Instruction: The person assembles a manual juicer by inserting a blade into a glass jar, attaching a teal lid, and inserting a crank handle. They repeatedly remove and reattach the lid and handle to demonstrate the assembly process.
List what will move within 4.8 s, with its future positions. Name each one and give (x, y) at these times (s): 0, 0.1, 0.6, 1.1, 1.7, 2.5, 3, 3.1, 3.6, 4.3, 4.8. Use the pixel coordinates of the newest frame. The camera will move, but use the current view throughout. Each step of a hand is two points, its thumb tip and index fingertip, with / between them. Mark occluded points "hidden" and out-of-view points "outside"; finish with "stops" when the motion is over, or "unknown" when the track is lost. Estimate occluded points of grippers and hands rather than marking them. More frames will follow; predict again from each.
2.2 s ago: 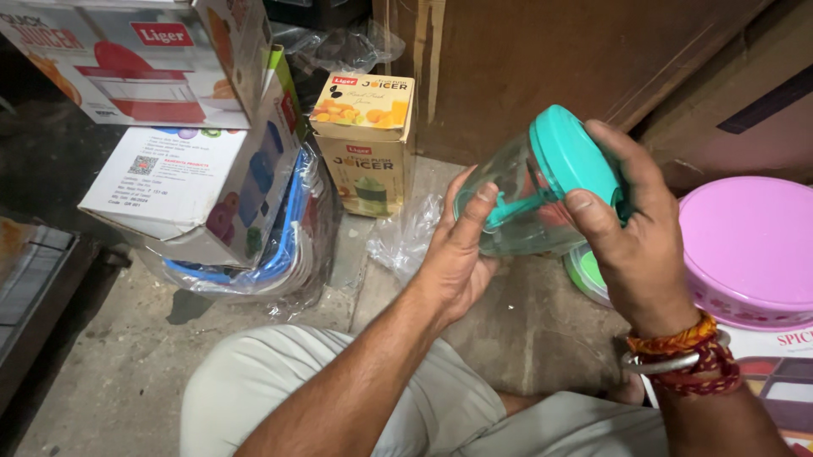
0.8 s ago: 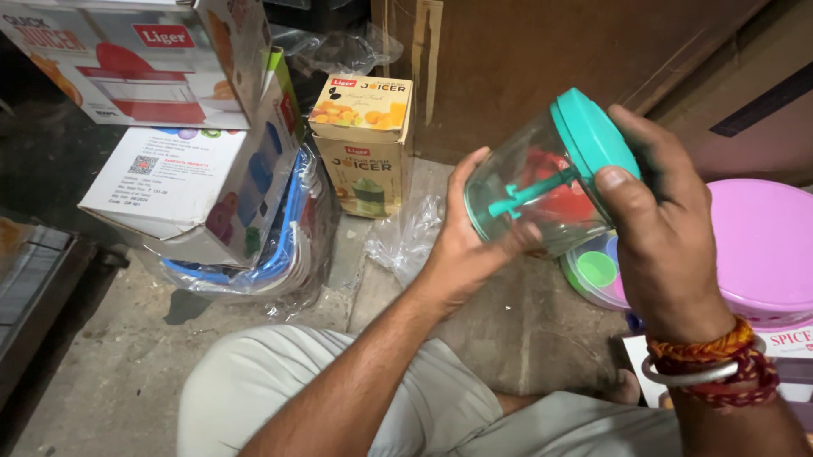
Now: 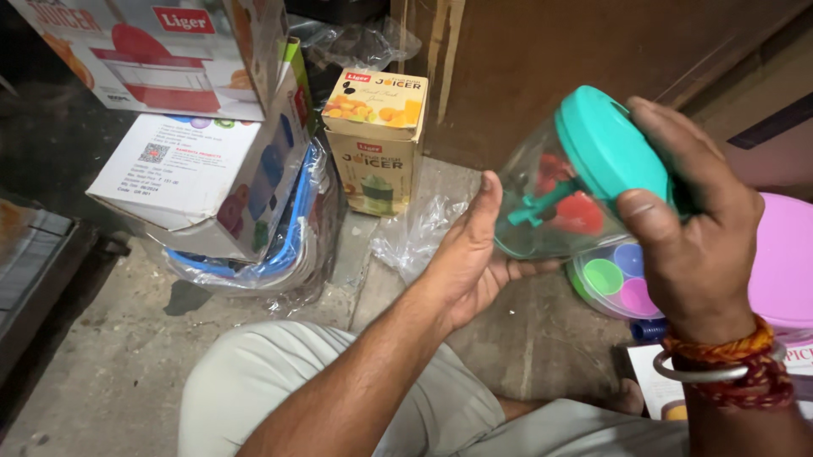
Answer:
clear chopper jar: (553, 197) (550, 199) (537, 211) (527, 213) (503, 216) (505, 221) (503, 223) (498, 231) (507, 223) (494, 227) (493, 230)
teal lid with pull cord: (616, 157) (616, 156) (604, 159) (593, 158) (559, 165) (566, 171) (564, 175) (551, 170) (562, 177) (550, 180) (547, 184)
teal chopper blade shaft: (540, 206) (540, 206) (534, 214) (526, 213) (500, 214) (505, 220) (501, 221) (495, 228) (502, 220) (490, 223) (488, 226)
left hand: (483, 172)/(541, 186) (478, 174)/(541, 187) (474, 185)/(541, 187) (466, 185)/(536, 190) (449, 189)/(516, 193) (454, 194)/(515, 201) (452, 186)/(522, 198) (444, 180)/(526, 197) (460, 188)/(514, 190) (450, 188)/(502, 190) (451, 190)/(502, 193)
right hand: (626, 191)/(643, 115) (608, 200)/(641, 115) (582, 198)/(624, 120) (571, 200)/(609, 114) (527, 199)/(571, 120) (535, 199)/(570, 132) (531, 219)/(568, 134) (545, 255)/(565, 136) (527, 217)/(586, 117) (520, 208)/(553, 130) (518, 200)/(554, 139)

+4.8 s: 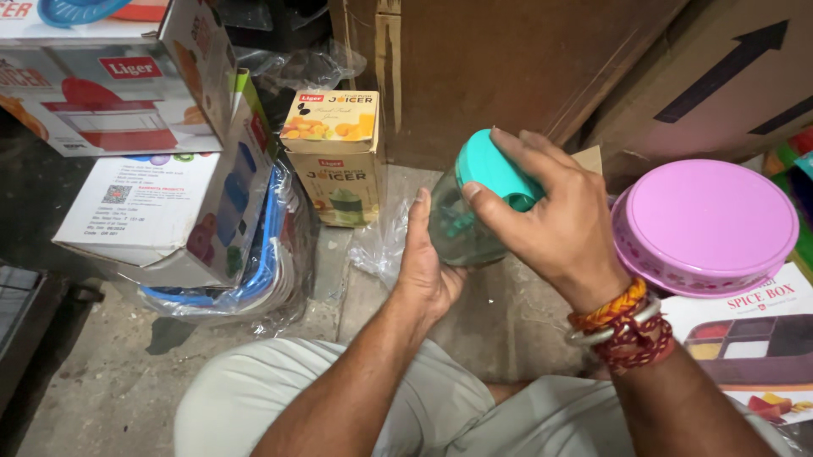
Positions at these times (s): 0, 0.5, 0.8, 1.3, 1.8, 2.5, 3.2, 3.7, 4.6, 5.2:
clear chopper jar: (462, 226) (451, 221) (447, 219) (441, 214) (466, 222) (464, 255) (457, 261) (461, 267) (463, 269) (440, 240)
teal lid with pull cord: (500, 176) (483, 169) (480, 171) (468, 163) (506, 181) (481, 239) (475, 243) (483, 249) (489, 249) (492, 240)
teal chopper blade shaft: (457, 223) (445, 221) (444, 219) (436, 210) (464, 219) hidden hidden hidden hidden (440, 242)
left hand: (417, 193)/(466, 190) (397, 189)/(463, 184) (395, 189)/(456, 182) (386, 187)/(446, 177) (420, 190)/(470, 187) (490, 300)/(448, 206) (476, 298)/(442, 218) (480, 305)/(449, 215) (481, 307)/(448, 219) (422, 207)/(434, 201)
right hand: (476, 195)/(502, 134) (481, 233)/(510, 193) (492, 224)/(524, 211) (540, 219)/(558, 198) (491, 184)/(521, 122) (457, 274)/(474, 197) (457, 286)/(459, 207) (472, 296)/(457, 218) (482, 288)/(469, 219) (468, 269)/(488, 185)

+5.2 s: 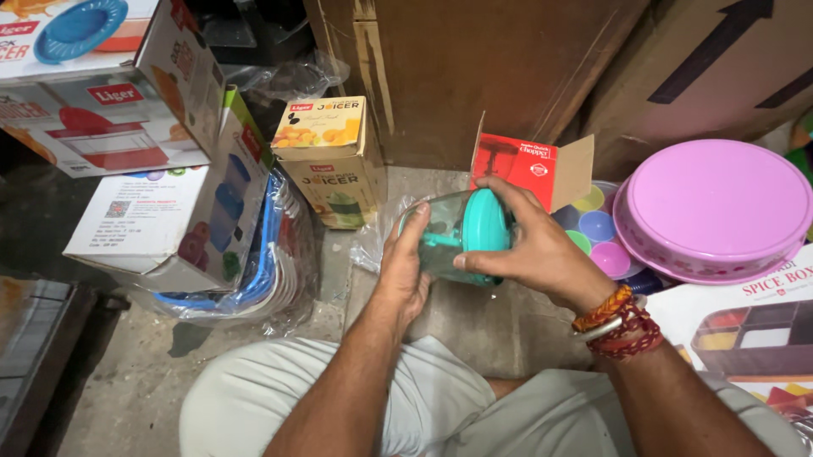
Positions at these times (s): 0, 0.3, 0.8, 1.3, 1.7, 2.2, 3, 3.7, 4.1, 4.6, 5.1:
clear chopper jar: (441, 237) (438, 238) (429, 233) (429, 213) (435, 214) (439, 209) (448, 212) stops
teal lid with pull cord: (485, 235) (481, 235) (480, 235) (540, 198) (514, 171) stops
teal chopper blade shaft: (441, 240) (437, 238) (427, 242) (439, 228) (450, 230) (441, 222) (452, 212) (445, 211) stops
left hand: (419, 206)/(434, 200) (413, 204)/(435, 204) (393, 205)/(427, 212) (386, 195)/(429, 198) (394, 201)/(442, 202) (383, 204)/(431, 192) (389, 200)/(435, 190) (387, 200)/(442, 190) (390, 201)/(448, 193) (394, 199)/(459, 193) (390, 200)/(458, 194)
right hand: (464, 265)/(483, 180) (457, 264)/(475, 177) (466, 287)/(461, 200) (547, 197)/(545, 140) (495, 196)/(509, 138) (474, 231)/(472, 206) (479, 217)/(477, 194) (466, 216)/(466, 196) (457, 223)/(454, 198) stops

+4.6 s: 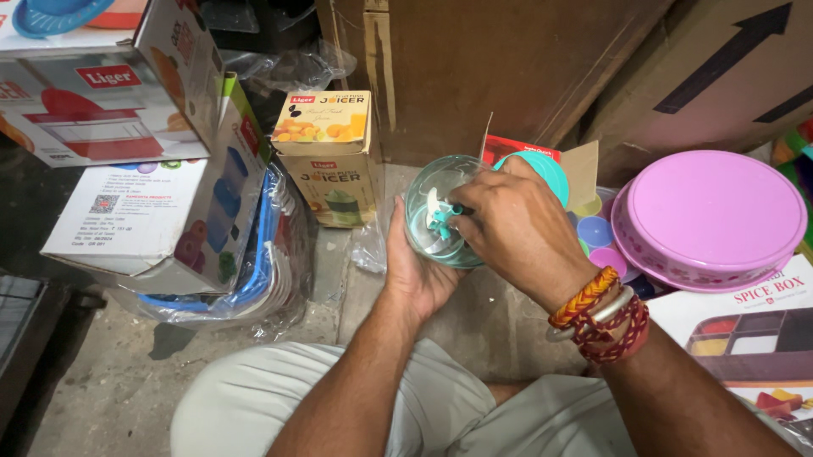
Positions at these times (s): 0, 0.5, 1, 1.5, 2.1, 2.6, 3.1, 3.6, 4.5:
clear chopper jar: (450, 211) (446, 207) (446, 206) (447, 204) (449, 200) (468, 172) (489, 172) (495, 168) (485, 189)
teal lid with pull cord: (533, 173) (533, 173) (533, 173) (519, 191) (534, 165) (554, 90) (516, 117) (517, 109) (497, 134)
teal chopper blade shaft: (443, 216) (445, 215) (442, 217) (442, 214) (442, 211) (460, 181) (488, 173) (492, 170) (481, 190)
left hand: (392, 198)/(458, 194) (388, 199)/(457, 195) (386, 202)/(459, 195) (382, 205)/(452, 199) (379, 202)/(450, 194) (386, 181)/(465, 162) (395, 170)/(491, 150) (399, 165)/(500, 149) (399, 167)/(500, 153)
right hand: (457, 227)/(455, 200) (461, 227)/(460, 196) (467, 222)/(465, 185) (515, 215)/(525, 154) (512, 200)/(550, 121) (588, 126)/(548, 39) (563, 179)/(512, 44) (573, 177)/(519, 30) (532, 221)/(487, 63)

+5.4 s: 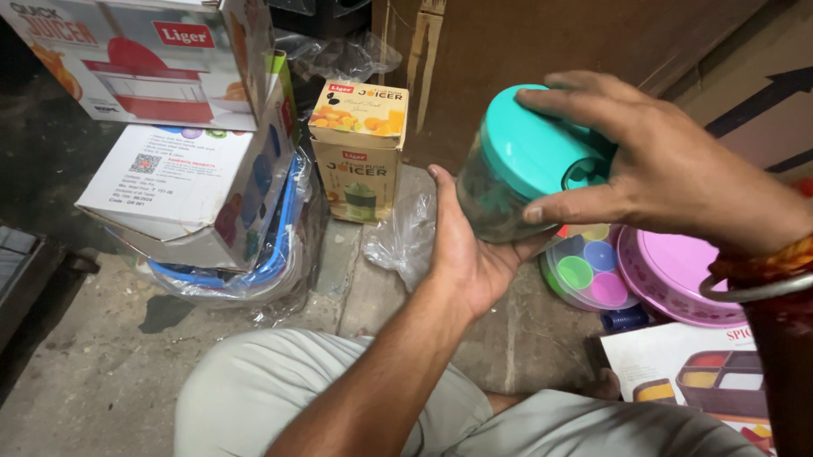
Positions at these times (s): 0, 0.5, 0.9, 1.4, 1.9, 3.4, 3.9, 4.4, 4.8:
clear chopper jar: (500, 201) (503, 205) (490, 207) (484, 206) (457, 199) (435, 232) (420, 225) (443, 233) (450, 244)
teal lid with pull cord: (546, 145) (543, 145) (524, 153) (518, 157) (480, 144) (446, 179) (417, 175) (439, 183) (453, 194)
teal chopper blade shaft: (499, 201) (495, 202) (482, 207) (479, 206) (452, 200) hidden hidden hidden hidden
left hand: (426, 167)/(520, 163) (433, 175)/(521, 175) (417, 183)/(502, 171) (412, 184)/(489, 176) (389, 182)/(453, 164) (417, 169)/(421, 185) (394, 164)/(413, 177) (417, 177)/(443, 198) (434, 189)/(440, 211)
right hand: (536, 228)/(530, 99) (510, 187)/(555, 104) (537, 163)/(538, 130) (563, 226)/(565, 192) (573, 272)/(580, 229) (479, 225)/(480, 195) (569, 270)/(581, 257) (490, 235)/(506, 211) (518, 204)/(518, 207)

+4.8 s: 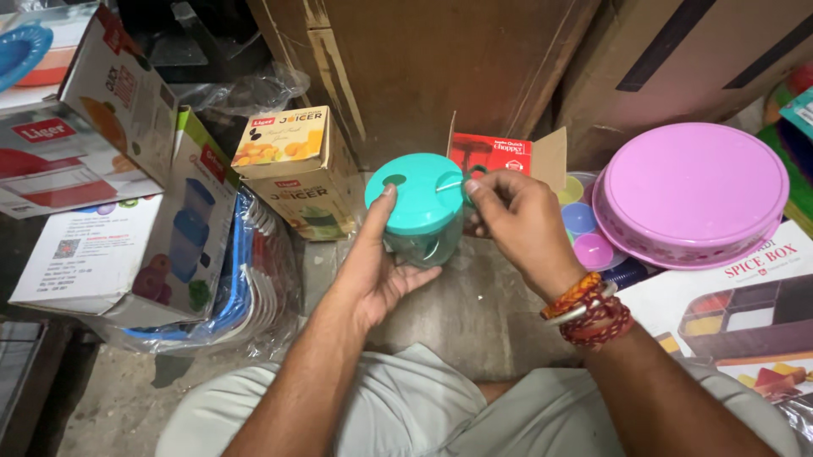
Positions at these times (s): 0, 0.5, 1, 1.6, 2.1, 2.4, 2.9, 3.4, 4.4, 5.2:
clear chopper jar: (423, 241) (420, 248) (407, 237) (419, 244) (416, 247) (392, 240) (394, 242) (419, 245) (438, 233) (432, 208)
teal lid with pull cord: (414, 192) (417, 199) (395, 189) (413, 195) (408, 198) (380, 192) (378, 194) (407, 199) (439, 174) (423, 153)
teal chopper blade shaft: hidden hidden hidden hidden hidden hidden hidden hidden (438, 237) (438, 217)
left hand: (387, 194)/(411, 210) (394, 205)/(402, 207) (368, 193)/(386, 204) (384, 196)/(393, 208) (383, 199)/(394, 208) (355, 194)/(373, 207) (348, 195)/(368, 209) (377, 200)/(398, 217) (402, 215)/(409, 176) (369, 189)/(370, 166)
right hand: (472, 189)/(477, 190) (458, 201)/(462, 197) (555, 159)/(548, 150) (494, 195)/(487, 178) (482, 195)/(475, 178) (559, 163)/(556, 147) (584, 162)/(581, 143) (480, 215)/(497, 162) (494, 178)/(468, 171) (453, 222)/(460, 167)

